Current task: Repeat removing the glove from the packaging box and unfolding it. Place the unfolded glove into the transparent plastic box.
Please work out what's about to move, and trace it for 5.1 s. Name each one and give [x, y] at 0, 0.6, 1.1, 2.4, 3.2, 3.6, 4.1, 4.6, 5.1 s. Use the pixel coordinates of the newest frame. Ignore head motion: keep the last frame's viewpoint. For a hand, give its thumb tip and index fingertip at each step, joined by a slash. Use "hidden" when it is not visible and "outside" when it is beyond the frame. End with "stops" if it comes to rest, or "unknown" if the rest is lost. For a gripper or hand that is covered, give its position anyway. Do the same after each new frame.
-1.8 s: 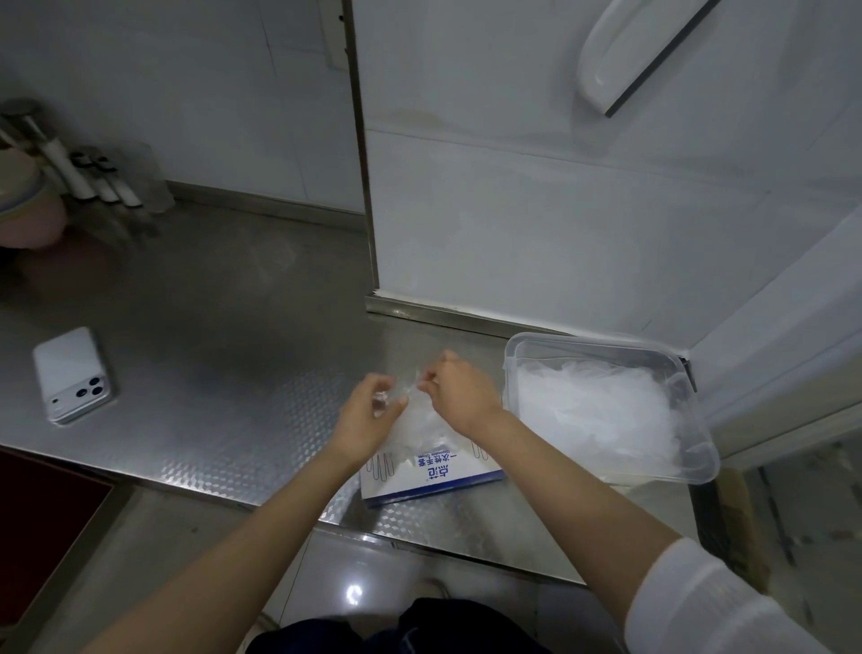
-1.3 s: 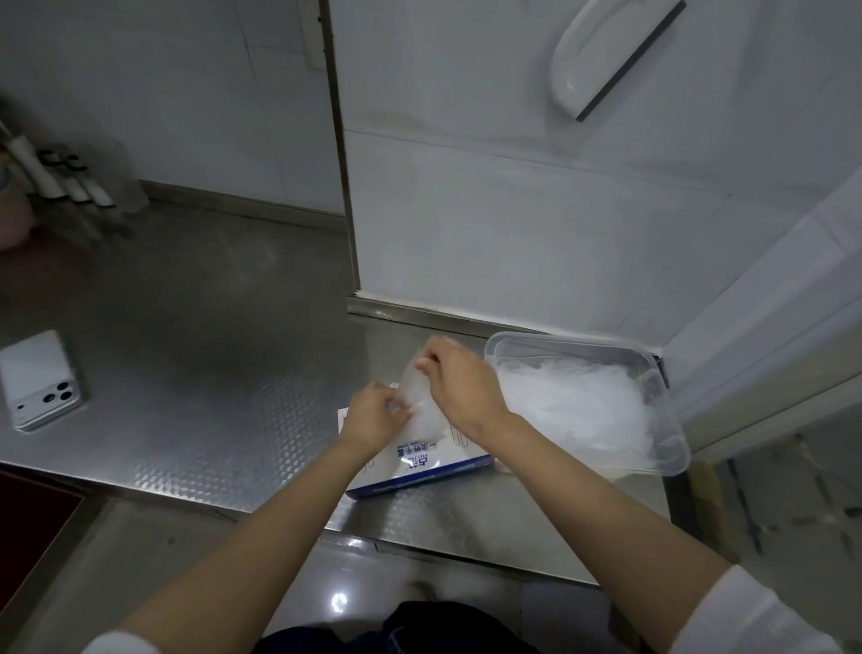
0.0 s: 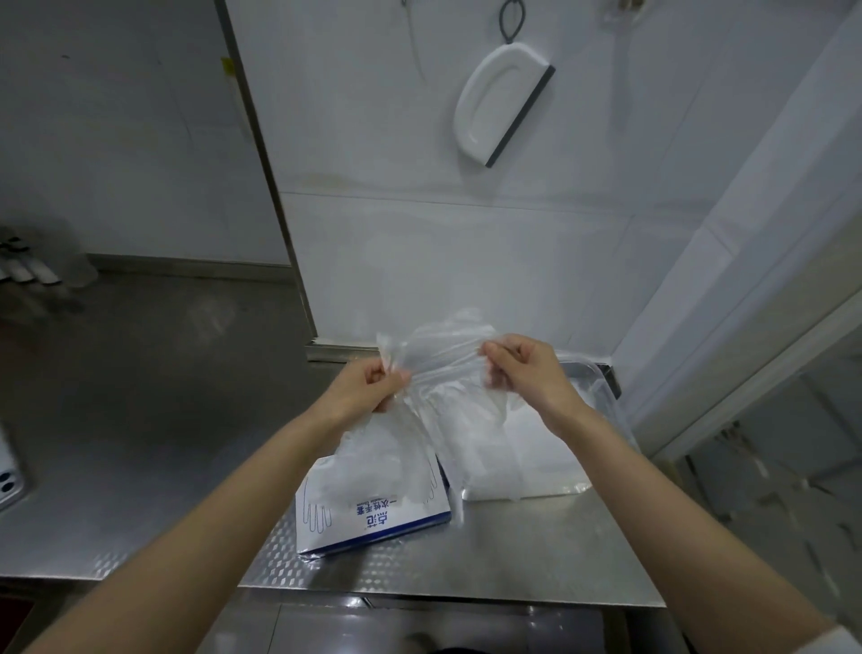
clear disposable glove: [447, 398] [486, 418] [546, 327] [518, 433] [536, 425] hidden hidden hidden hidden
left hand: [408, 374]/[400, 387] [479, 362]/[478, 369] [516, 327]/[510, 332] [485, 469]/[493, 415] [439, 391]/[456, 376] [347, 459]/[366, 451] [348, 437]/[346, 439] [361, 434]/[360, 431] [361, 462]/[361, 451]
right hand: [483, 345]/[477, 355] [507, 400]/[505, 384] [580, 316]/[580, 314] [532, 451]/[520, 413] [466, 403]/[455, 388] [385, 481]/[377, 449] [415, 441]/[403, 436] [360, 437]/[364, 420] [368, 433]/[372, 444]

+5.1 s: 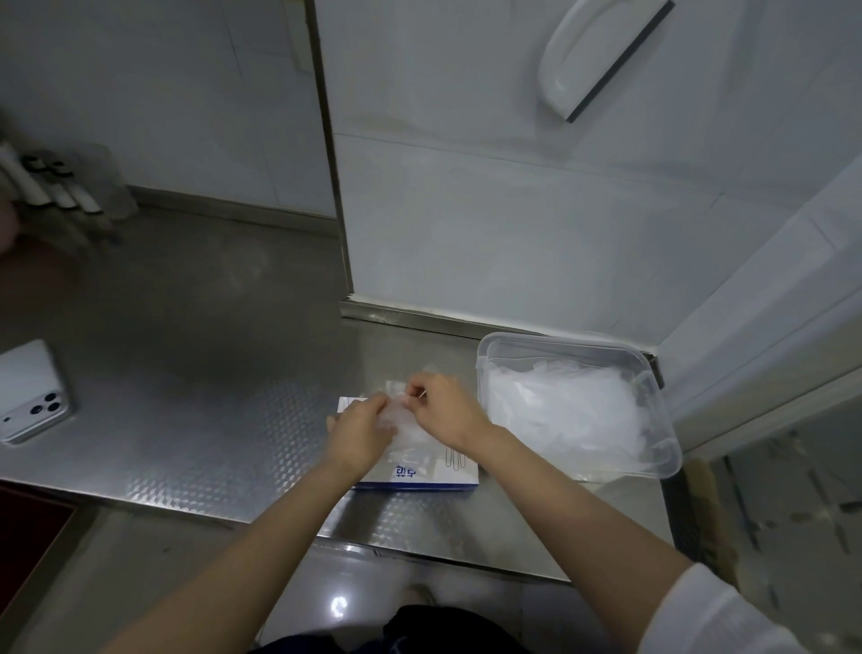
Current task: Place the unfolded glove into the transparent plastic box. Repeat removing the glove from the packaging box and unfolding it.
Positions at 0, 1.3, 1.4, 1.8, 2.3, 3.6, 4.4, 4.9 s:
clear disposable glove: [401, 415] [426, 394] [429, 390] [464, 356] [519, 346] [584, 332] [574, 380] [562, 414]
left hand: [391, 424]/[392, 412] [417, 402]/[418, 392] [406, 409]/[408, 404] [397, 416]/[400, 415] [509, 341]/[505, 339] [544, 282]/[549, 278] [508, 383]/[515, 392] [547, 401]/[563, 375]
right hand: [403, 396]/[406, 408] [434, 379]/[437, 382] [441, 369]/[445, 372] [522, 297]/[523, 306] [527, 281]/[532, 278] [601, 309]/[623, 303] [573, 425]/[547, 411] [565, 397]/[556, 376]

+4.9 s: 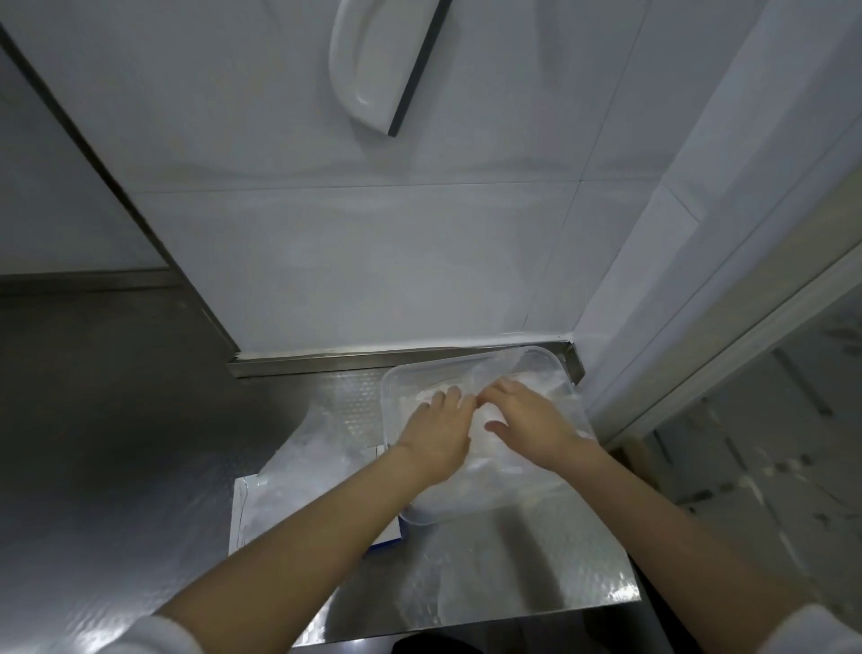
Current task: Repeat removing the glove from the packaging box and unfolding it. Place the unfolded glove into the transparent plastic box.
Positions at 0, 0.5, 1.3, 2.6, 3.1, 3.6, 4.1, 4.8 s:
clear disposable glove: hidden hidden hidden [325, 440] [359, 446] [386, 409] [393, 442] [474, 402]
left hand: [465, 428]/[477, 394] [435, 478]/[455, 422] [359, 431]/[366, 395] [299, 483]/[309, 476] [405, 413]/[395, 392] [395, 351]/[392, 366] [358, 379]/[349, 399] [438, 336]/[430, 328]
right hand: [483, 418]/[470, 397] [502, 449]/[483, 412] [380, 434]/[378, 390] [398, 341]/[383, 369] [382, 372]/[398, 394] [421, 390]/[416, 358] [430, 391]/[435, 391] [499, 340]/[498, 333]

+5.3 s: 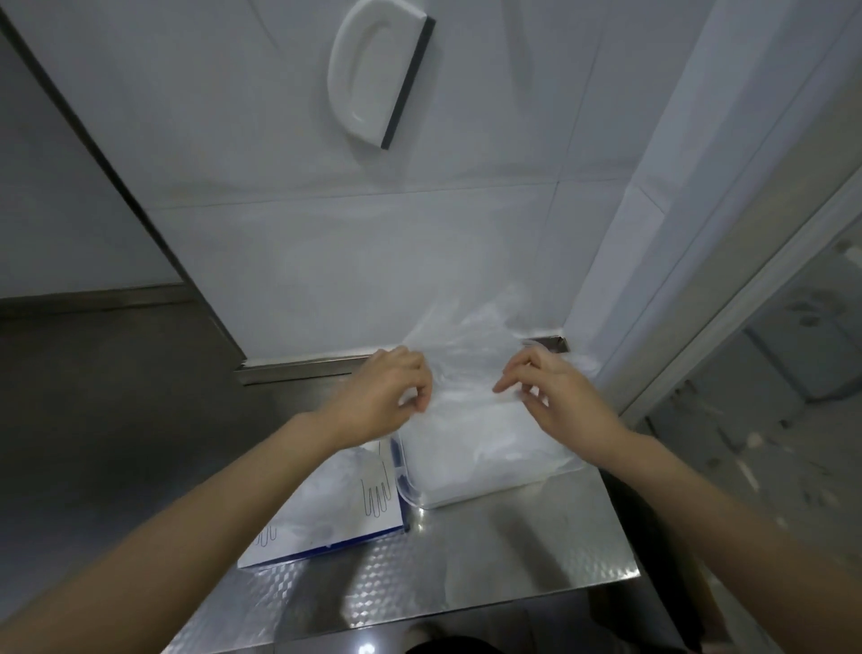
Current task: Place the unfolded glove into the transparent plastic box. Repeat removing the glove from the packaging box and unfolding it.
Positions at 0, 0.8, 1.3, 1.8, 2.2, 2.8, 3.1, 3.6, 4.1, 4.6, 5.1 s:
white and blue glove box: [323, 511] [323, 511] [323, 511] [323, 511] [323, 511] [324, 522] [326, 527] [320, 532] [325, 532] [316, 529] [265, 527]
clear disposable glove: [474, 371] [478, 421] [476, 431] [474, 428] [474, 428] hidden hidden hidden hidden hidden hidden
clear disposable glove: hidden hidden hidden hidden hidden [324, 475] [326, 474] [328, 472] [328, 469] [343, 421] [351, 408]
left hand: [413, 398]/[419, 406] [456, 425]/[459, 393] [436, 475]/[452, 416] [437, 407]/[446, 390] [321, 449]/[324, 433] [314, 492]/[312, 490] [311, 489]/[311, 486] [325, 458]/[327, 461] [339, 481]/[338, 466] [324, 486]/[321, 478] [352, 379]/[343, 389]
right hand: [521, 391]/[494, 390] [480, 428]/[464, 403] [498, 453]/[475, 413] [497, 400]/[464, 383] [357, 483]/[333, 451] [356, 460]/[350, 463] [361, 454]/[357, 466] [337, 485]/[340, 460] [349, 456]/[343, 465] [399, 344]/[389, 357] [401, 336]/[396, 335]

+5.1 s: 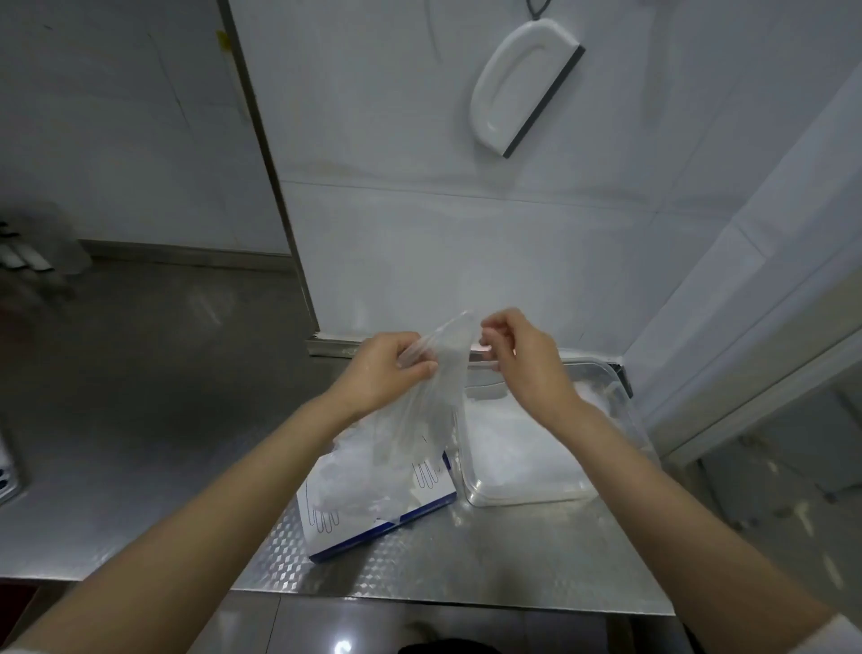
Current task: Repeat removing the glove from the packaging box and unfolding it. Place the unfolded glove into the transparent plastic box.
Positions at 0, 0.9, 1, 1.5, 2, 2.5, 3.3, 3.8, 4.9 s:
white and blue glove box: [376, 496] [376, 496] [376, 496] [376, 496] [376, 496] [376, 496] [376, 496] [376, 496] [324, 490]
clear disposable glove: [431, 388] [410, 355] [425, 354] [466, 384] [476, 399] [480, 423] [482, 434] [484, 428] hidden
left hand: [433, 363]/[423, 371] [412, 333]/[418, 338] [425, 334]/[432, 341] [436, 334]/[428, 348] [429, 353]/[429, 350] [452, 419]/[468, 397] [433, 451]/[456, 412] [386, 413]/[406, 395] [340, 469]/[335, 442]
right hand: [486, 331]/[480, 329] [417, 371]/[446, 325] [418, 357]/[425, 345] [476, 345]/[486, 357] [509, 366]/[520, 353] [495, 380]/[493, 370] [503, 452]/[496, 411] [453, 414]/[443, 398] [345, 433]/[362, 436]

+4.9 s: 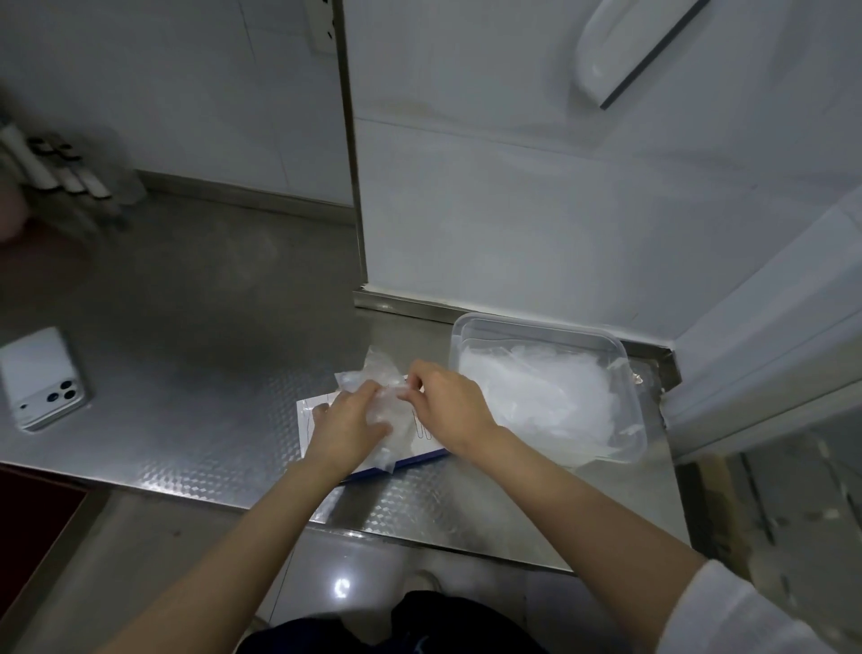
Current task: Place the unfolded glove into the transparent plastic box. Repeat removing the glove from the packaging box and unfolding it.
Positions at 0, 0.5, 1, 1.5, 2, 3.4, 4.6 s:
clear disposable glove: [388, 398] [424, 357] [447, 355] [484, 329] [528, 346] [536, 380] [548, 391]
left hand: [385, 417]/[381, 391] [383, 422]/[378, 394] [458, 331]/[449, 317] [489, 338]/[487, 338] [469, 311]/[450, 283] [496, 362]/[512, 357] [438, 366]/[458, 351]
right hand: [397, 382]/[412, 388] [473, 305]/[483, 318] [471, 315]/[462, 313] [486, 339]/[471, 324] [539, 304]/[546, 305] [536, 382]/[527, 369] [483, 374]/[483, 363]

